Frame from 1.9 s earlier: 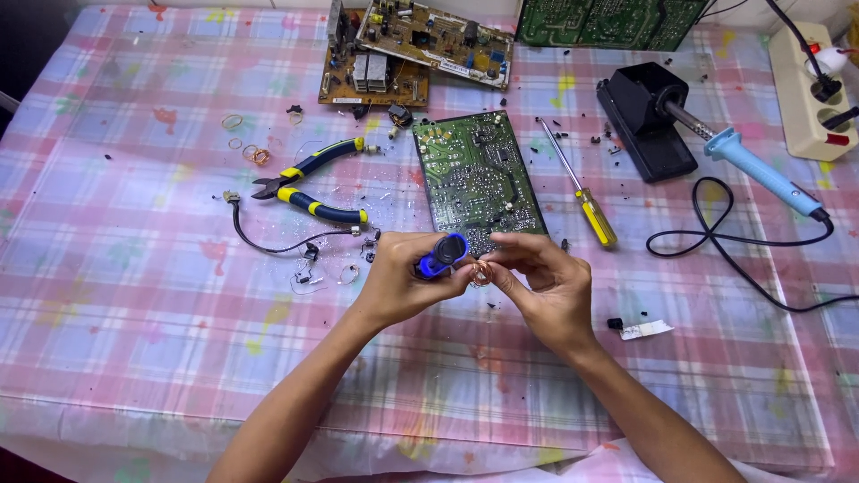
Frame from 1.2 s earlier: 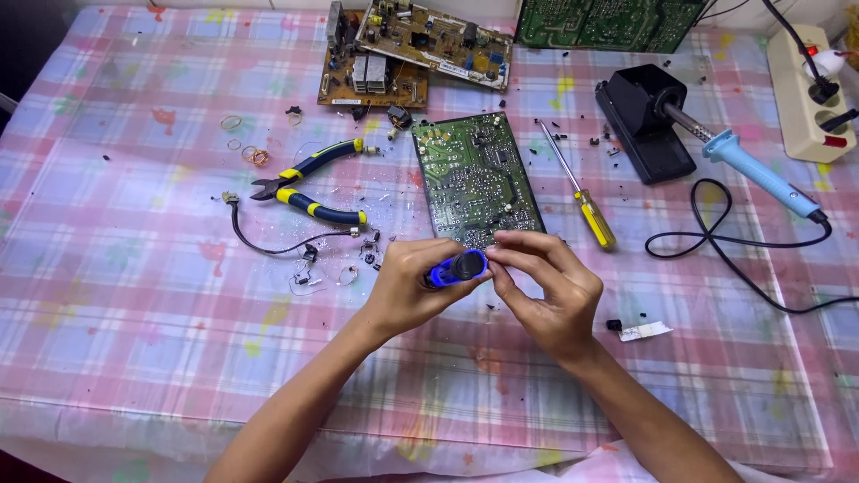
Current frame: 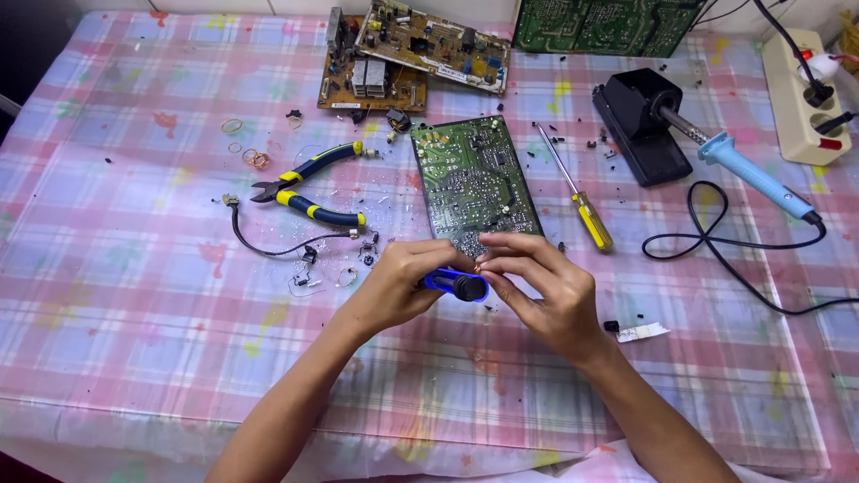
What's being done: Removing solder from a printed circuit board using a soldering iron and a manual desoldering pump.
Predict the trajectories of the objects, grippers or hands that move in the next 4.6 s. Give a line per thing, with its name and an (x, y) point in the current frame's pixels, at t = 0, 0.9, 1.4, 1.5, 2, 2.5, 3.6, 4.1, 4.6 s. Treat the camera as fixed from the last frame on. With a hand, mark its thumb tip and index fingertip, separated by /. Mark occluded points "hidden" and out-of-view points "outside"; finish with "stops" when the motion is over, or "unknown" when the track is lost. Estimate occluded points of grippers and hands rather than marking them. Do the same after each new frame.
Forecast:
blue and silver desoldering pump: (432, 279) (431, 271) (435, 271) (438, 272) (443, 274) (443, 273) (418, 248) (414, 246) (397, 234)
small copper wire coil: hidden (474, 251) (461, 240) (465, 242) (468, 245) (461, 240) hidden hidden hidden
left hand: (461, 277)/(473, 272) (459, 265)/(464, 259) (464, 259)/(456, 259) (469, 264)/(458, 262) (469, 256)/(464, 262) (464, 250)/(463, 253) (444, 249)/(457, 221) (439, 248)/(447, 225) (423, 232)/(426, 215)
right hand: (483, 269)/(481, 268) (485, 257)/(486, 244) (494, 251)/(497, 249) (487, 251)/(494, 239) (490, 260)/(493, 261) (503, 256)/(496, 255) (494, 235)/(484, 242) (539, 191)/(533, 197) (545, 188)/(546, 197)

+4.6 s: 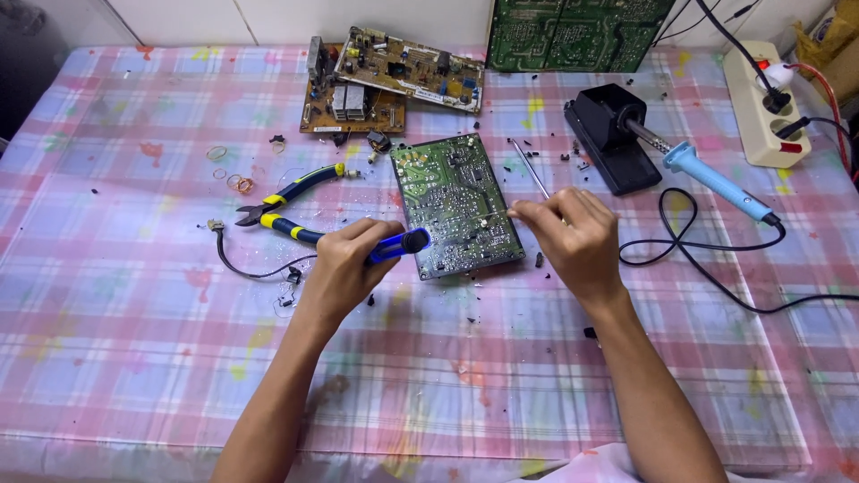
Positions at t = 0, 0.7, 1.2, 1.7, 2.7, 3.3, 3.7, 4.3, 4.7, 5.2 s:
blue and silver desoldering pump: (377, 252) (367, 245) (393, 274) (403, 272) (398, 275) (399, 273) (408, 283) (379, 265) (386, 270) (379, 264)
left hand: (403, 249)/(405, 232) (390, 241)/(389, 228) (426, 265)/(430, 252) (441, 278)/(443, 281) (433, 276)/(429, 266) (435, 275)/(430, 262) (438, 285)/(431, 273) (421, 249)/(418, 224) (433, 254)/(433, 246) (422, 247)/(426, 244)
right hand: (516, 202)/(518, 210) (530, 195)/(542, 199) (477, 228)/(470, 225) (478, 235)/(471, 232) (508, 212)/(497, 216) (533, 184)/(527, 182) (525, 179)/(508, 181) (502, 199)/(473, 212) (442, 248)/(436, 256) (445, 241)/(438, 243)

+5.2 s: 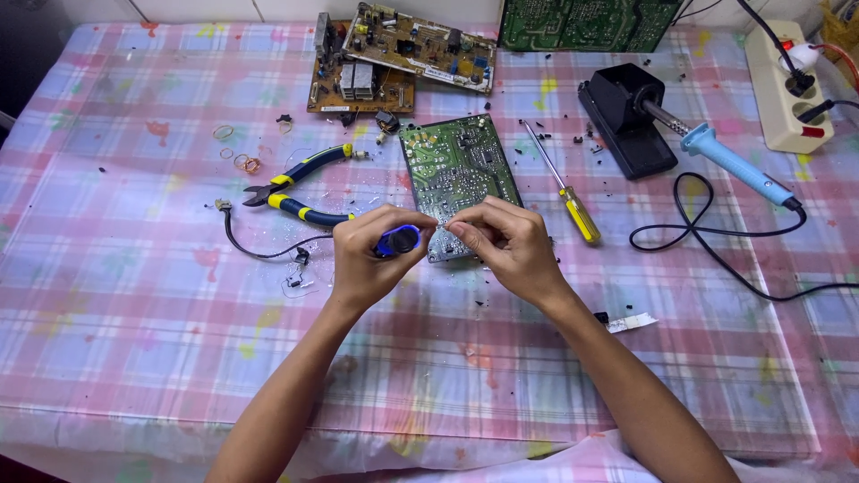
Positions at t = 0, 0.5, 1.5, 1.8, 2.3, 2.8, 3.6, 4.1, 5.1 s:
blue and silver desoldering pump: (388, 244) (388, 257) (388, 252) (384, 251) (387, 254) (392, 254) (351, 210) (348, 209) (389, 184)
left hand: (432, 229)/(436, 225) (426, 230)/(438, 229) (430, 229)/(441, 227) (432, 230)/(439, 225) (432, 233)/(436, 231) (430, 231)/(436, 236) (300, 182)/(325, 179) (302, 186)/(326, 185) (367, 167)/(361, 174)
right hand: (455, 222)/(448, 225) (460, 229)/(451, 230) (452, 228)/(450, 223) (454, 228)/(452, 226) (451, 232)/(449, 230) (450, 232)/(448, 230) (460, 227)/(460, 227) (444, 245)/(441, 243) (488, 194)/(483, 192)

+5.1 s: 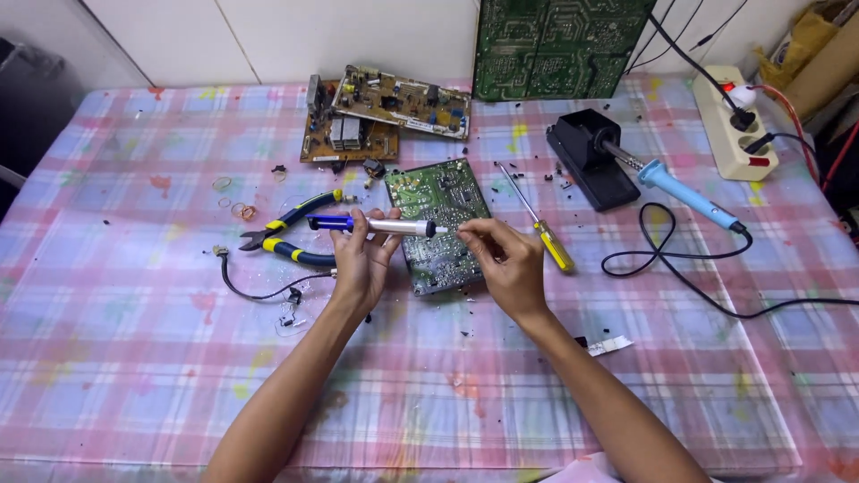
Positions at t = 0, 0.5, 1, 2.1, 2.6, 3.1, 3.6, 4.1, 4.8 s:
blue and silver desoldering pump: (374, 225) (367, 221) (365, 220) (352, 215) (357, 217) (365, 224) (366, 221) (370, 224) (357, 216)
left hand: (353, 211)/(349, 217) (341, 205)/(337, 208) (347, 206)/(336, 203) (348, 205)/(324, 199) (356, 208)/(331, 201) (364, 214)/(340, 208) (369, 212)/(342, 206) (369, 211)/(344, 206) (358, 207)/(326, 201)
right hand: (462, 231)/(458, 230) (462, 235)/(461, 232) (463, 243)/(457, 240) (456, 239)/(448, 239) (464, 236)/(458, 232) (455, 241)/(453, 238) (459, 241)/(462, 225) (460, 239)/(470, 239) (463, 236)/(476, 236)

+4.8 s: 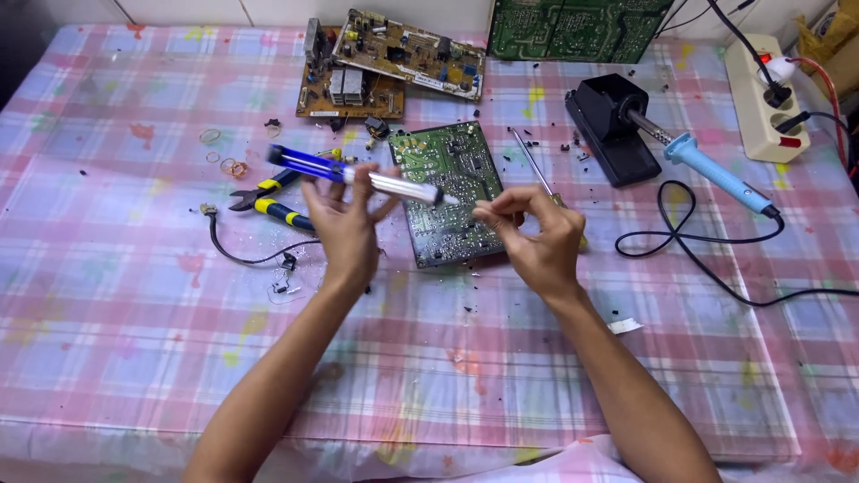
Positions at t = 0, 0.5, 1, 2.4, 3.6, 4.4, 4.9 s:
blue and silver desoldering pump: (360, 176) (346, 168) (360, 177) (377, 184) (373, 184) stops
left hand: (363, 166)/(326, 157) (348, 155)/(320, 149) (351, 164)/(334, 158) (370, 171)/(352, 165) (366, 171)/(347, 168) (362, 169)/(349, 166) (370, 172)/(345, 166)
right hand: (477, 205)/(492, 205) (481, 200)/(496, 200) (481, 201)/(476, 197) (474, 205)/(472, 202) (477, 204)/(471, 193) (471, 208)/(468, 199) (477, 206)/(476, 207)

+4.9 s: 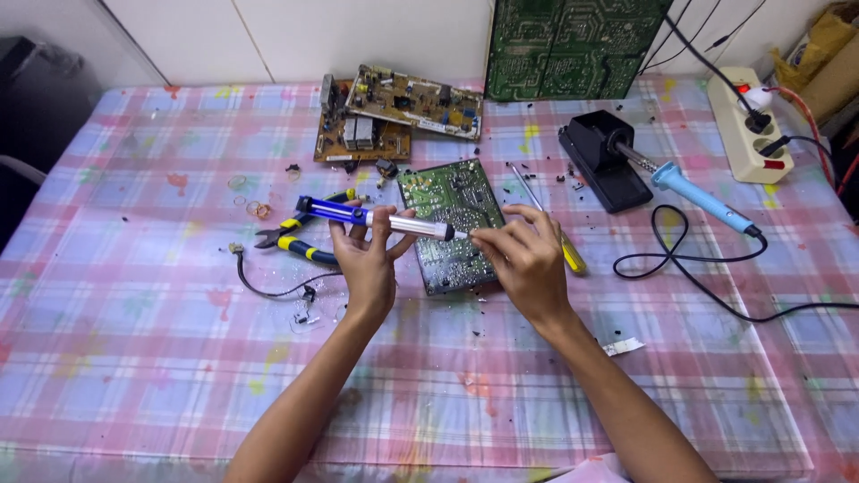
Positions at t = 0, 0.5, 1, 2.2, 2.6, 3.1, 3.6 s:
blue and silver desoldering pump: (380, 220) (378, 218) (371, 216) (385, 219) (389, 218) (397, 218) (397, 215)
left hand: (381, 209)/(358, 204) (385, 209)/(360, 201) (384, 211)/(355, 201) (381, 208)/(364, 202) (387, 207)/(367, 203) (393, 203)/(377, 202) (397, 202)/(376, 197)
right hand: (477, 235)/(477, 236) (473, 239)/(468, 238) (474, 242)/(471, 226) (473, 237)/(469, 235) (476, 234)/(473, 212) (484, 229)/(479, 220) (485, 231)/(488, 219)

